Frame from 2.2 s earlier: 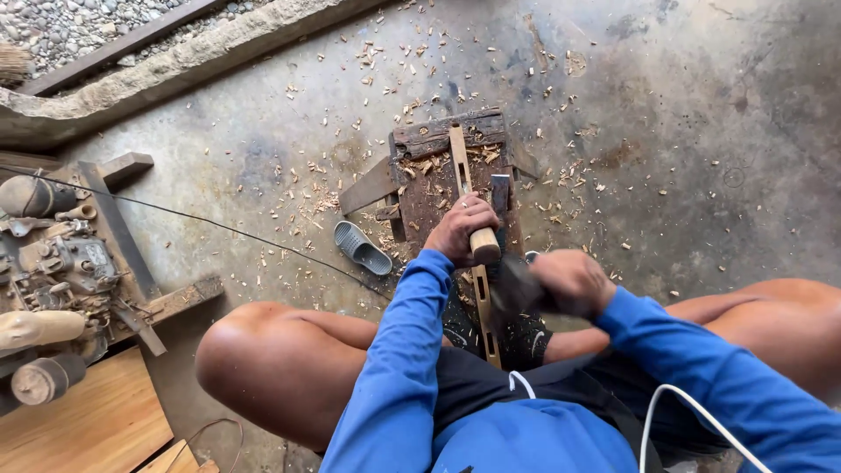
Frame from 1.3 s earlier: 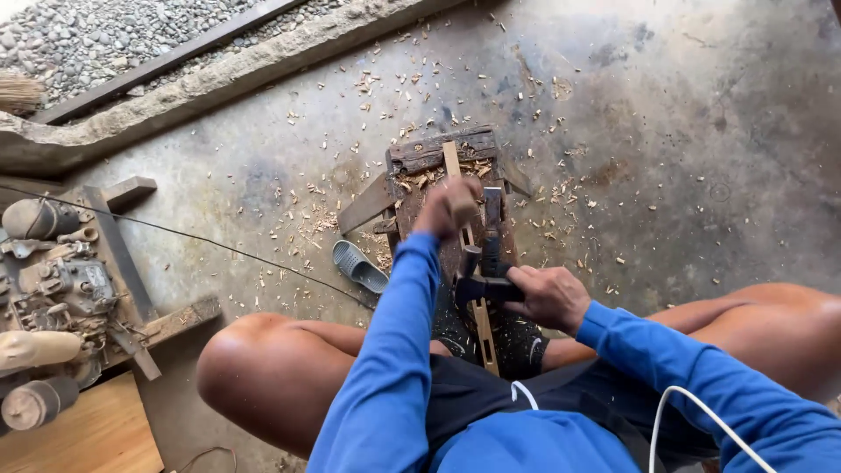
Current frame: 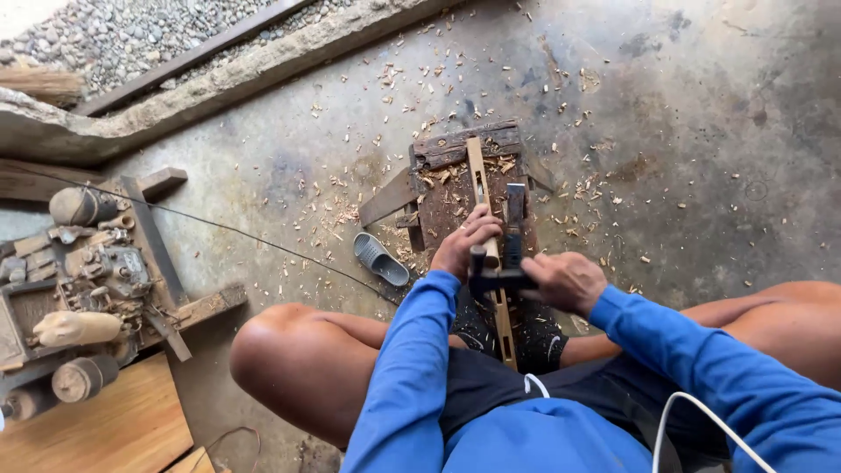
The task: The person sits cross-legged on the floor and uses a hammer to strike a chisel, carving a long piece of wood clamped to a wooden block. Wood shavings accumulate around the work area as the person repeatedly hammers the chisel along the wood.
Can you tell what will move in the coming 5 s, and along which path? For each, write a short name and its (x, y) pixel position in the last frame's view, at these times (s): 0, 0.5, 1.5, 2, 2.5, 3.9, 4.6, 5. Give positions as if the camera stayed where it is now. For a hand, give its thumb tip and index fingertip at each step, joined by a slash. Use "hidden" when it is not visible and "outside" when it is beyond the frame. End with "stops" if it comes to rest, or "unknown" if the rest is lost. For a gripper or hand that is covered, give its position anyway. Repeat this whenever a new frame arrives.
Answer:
claw hammer: (502, 280) (519, 327) (572, 248) (571, 207) (520, 203) (586, 189) (569, 195) (544, 131)
chisel with light wooden handle: (488, 244) (483, 251) (465, 164) (459, 167) (470, 175) (476, 139) (471, 117) (466, 124)
left hand: (487, 255)/(497, 235) (492, 263)/(495, 237) (483, 177)/(469, 146) (481, 177)/(469, 152) (485, 183)/(474, 157) (506, 147)/(495, 143) (488, 119)/(476, 102) (488, 116)/(479, 110)
right hand: (525, 291)/(533, 272) (526, 310)/(526, 304) (553, 269)/(567, 266) (547, 225)/(563, 217) (508, 221)/(529, 209) (578, 192)/(572, 211) (561, 200)/(557, 219) (536, 151)/(543, 160)

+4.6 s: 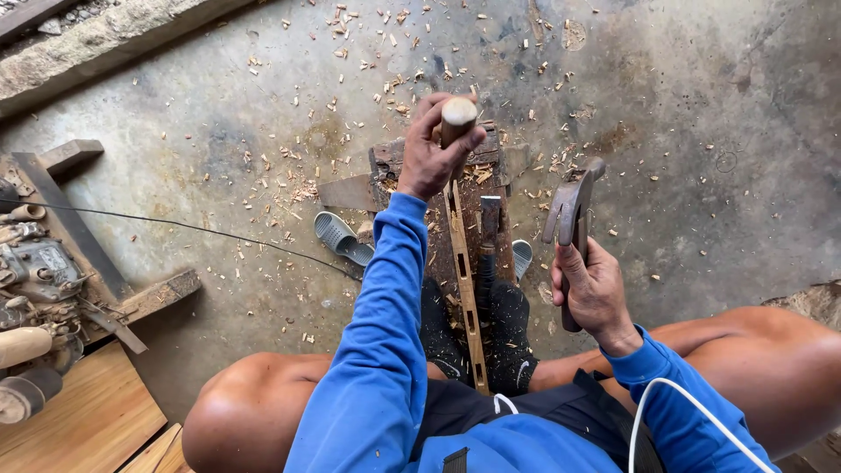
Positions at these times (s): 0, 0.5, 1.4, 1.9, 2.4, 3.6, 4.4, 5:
claw hammer: (574, 234) (555, 176) (480, 95) (484, 105) (545, 102) (540, 40) (465, 81) (473, 162)
chisel with light wooden handle: (456, 126) (449, 128) (452, 114) (453, 127) (436, 147) (441, 111) (443, 140) (449, 201)
left hand: (480, 133)/(463, 103) (478, 121)/(466, 108) (479, 110)/(470, 110) (480, 139)/(474, 136) (467, 146)/(459, 143) (465, 108)/(460, 113) (468, 147)/(462, 145) (472, 190)/(463, 185)
right hand: (565, 244)/(557, 258) (545, 209)/(550, 207) (512, 75)/(539, 57) (483, 123)/(516, 125) (532, 121)/(543, 140) (484, 5)/(501, 19) (464, 115)/(499, 107) (474, 186)/(502, 177)

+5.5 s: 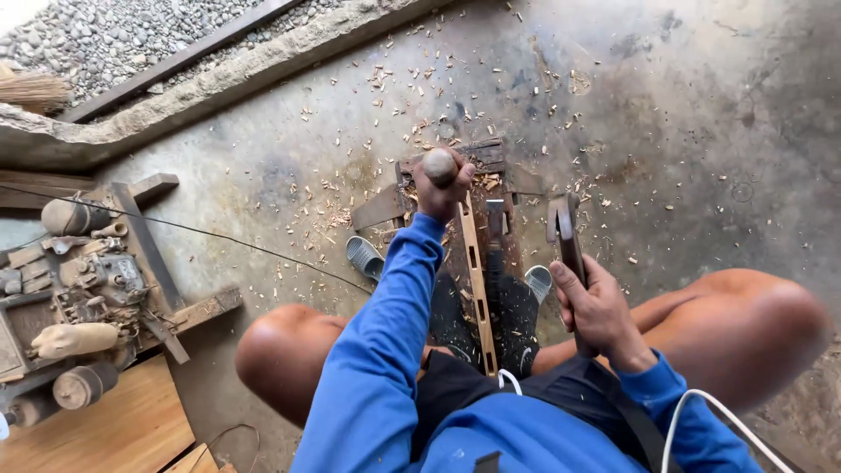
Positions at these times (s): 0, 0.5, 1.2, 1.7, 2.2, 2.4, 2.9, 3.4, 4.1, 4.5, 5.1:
claw hammer: (569, 250) (576, 253) (553, 227) (542, 272) (507, 249) (557, 261) (555, 262) (562, 257) (578, 253) stops
chisel with light wooden handle: (440, 172) (457, 185) (467, 170) (462, 220) (442, 199) (464, 180) (489, 191) (478, 213) (470, 246) (464, 229) (459, 210)
left hand: (470, 166)/(462, 168) (479, 183)/(471, 185) (495, 169)/(487, 161) (483, 222)/(473, 223) (474, 187)/(463, 179) (488, 156)/(482, 146) (519, 200)/(489, 196) (486, 226)/(486, 225) (478, 273)/(456, 233) (468, 249)/(456, 228) (439, 226)/(437, 230)
right hand: (556, 266)/(557, 277) (567, 276)/(567, 286) (539, 248)/(544, 255) (532, 307)/(530, 309) (503, 264)/(524, 250) (544, 274)/(550, 269) (545, 275)/(539, 284) (552, 272)/(544, 278) (569, 261)/(557, 274) stops

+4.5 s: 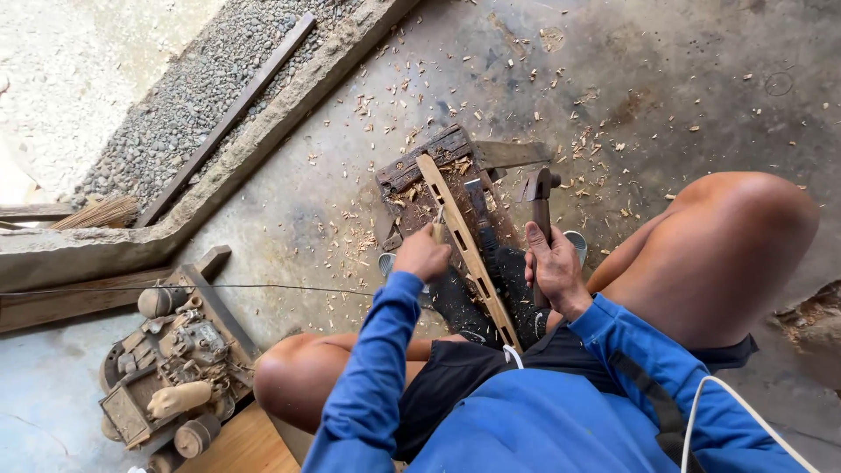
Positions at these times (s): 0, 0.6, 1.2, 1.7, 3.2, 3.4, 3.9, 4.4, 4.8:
claw hammer: (541, 215) (544, 218) (552, 216) (547, 217) (431, 86) (386, 109) (392, 128) (481, 183) (518, 222)
chisel with light wooden handle: (438, 230) (435, 214) (448, 213) (389, 235) (403, 132) (403, 132) (404, 155) (402, 198) (399, 211)
left hand: (444, 248)/(433, 231) (420, 235)/(421, 239) (471, 243)/(442, 213) (422, 247)/(373, 227) (414, 122)/(403, 126) (414, 125)/(404, 130) (424, 149)/(412, 147) (419, 175)/(412, 179) (421, 190)/(412, 194)
right hand: (530, 226)/(527, 241) (535, 227)/(530, 243) (545, 226)/(538, 246) (543, 224)/(534, 244) (421, 114)/(436, 115) (386, 115)/(407, 107) (396, 141)/(425, 132) (472, 201)/(487, 210) (510, 238)/(523, 252)

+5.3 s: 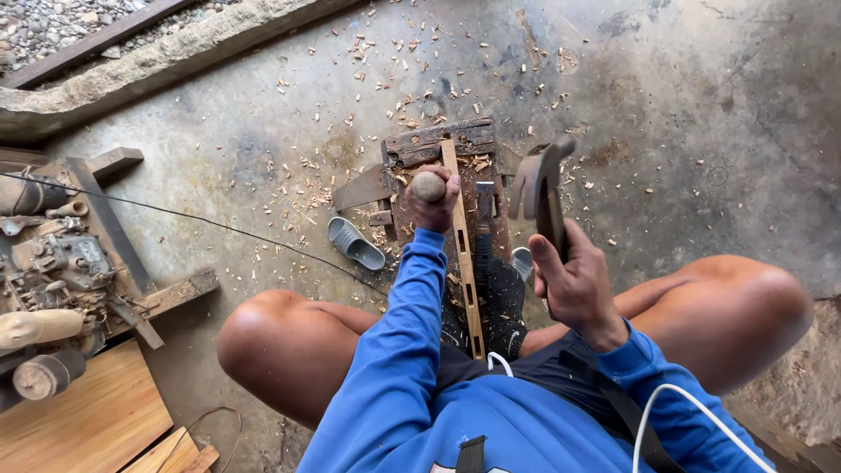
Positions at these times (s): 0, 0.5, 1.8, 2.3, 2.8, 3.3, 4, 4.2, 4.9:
claw hammer: (549, 217) (434, 209) (549, 232) (576, 236) (585, 232) (569, 231) (576, 234) (587, 227) (594, 230)
chisel with light wooden handle: (428, 189) hidden (474, 170) (485, 225) (467, 218) (440, 221) (443, 236) stops
wide chisel with black handle: (484, 225) (484, 225) (484, 225) (484, 225) (484, 225) (484, 225) (484, 225) (489, 196) (450, 145)
left hand: (458, 177)/(449, 177) (461, 190)/(455, 188) (488, 171)/(482, 167) (488, 238)/(477, 218) (477, 238)/(454, 226) (453, 228)/(424, 213) (461, 225)/(442, 206) (507, 229)/(490, 193) (446, 188)/(444, 130)
right hand: (533, 242)/(535, 249) (450, 238)/(474, 213) (540, 252)/(534, 260) (562, 249)/(551, 258) (571, 243)/(559, 259) (560, 240)/(550, 257) (568, 237)/(559, 256) (581, 235)/(567, 253) (591, 239)/(571, 256)

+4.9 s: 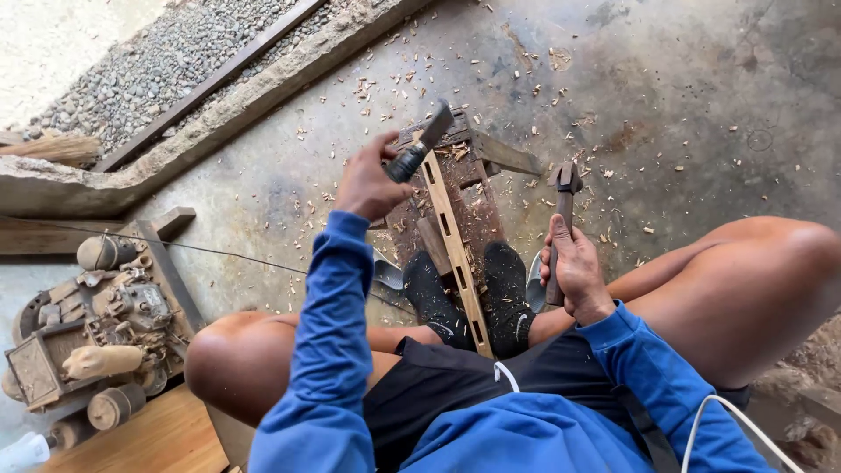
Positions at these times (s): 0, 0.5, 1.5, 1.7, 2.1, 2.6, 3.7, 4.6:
claw hammer: (564, 210) (562, 217) (548, 223) (547, 224) (536, 204) (424, 149) (551, 244) (521, 254)
wide chisel with black handle: (415, 151) (415, 137) (422, 128) (429, 128) (432, 136) (425, 147) (394, 127) (415, 132)
left hand: (410, 187)/(404, 137) (422, 140)/(404, 110) (444, 128)/(419, 105) (447, 132)/(428, 112) (449, 143)/(429, 121) (442, 151)/(421, 125) (390, 110)/(382, 96) (443, 121)/(428, 112)
right hand: (560, 218)/(548, 241) (555, 224)/(549, 246) (543, 227)/(542, 250) (541, 230)/(541, 252) (527, 217)/(530, 231) (424, 169)/(448, 159) (546, 257)/(542, 278) (517, 266)/(520, 285)

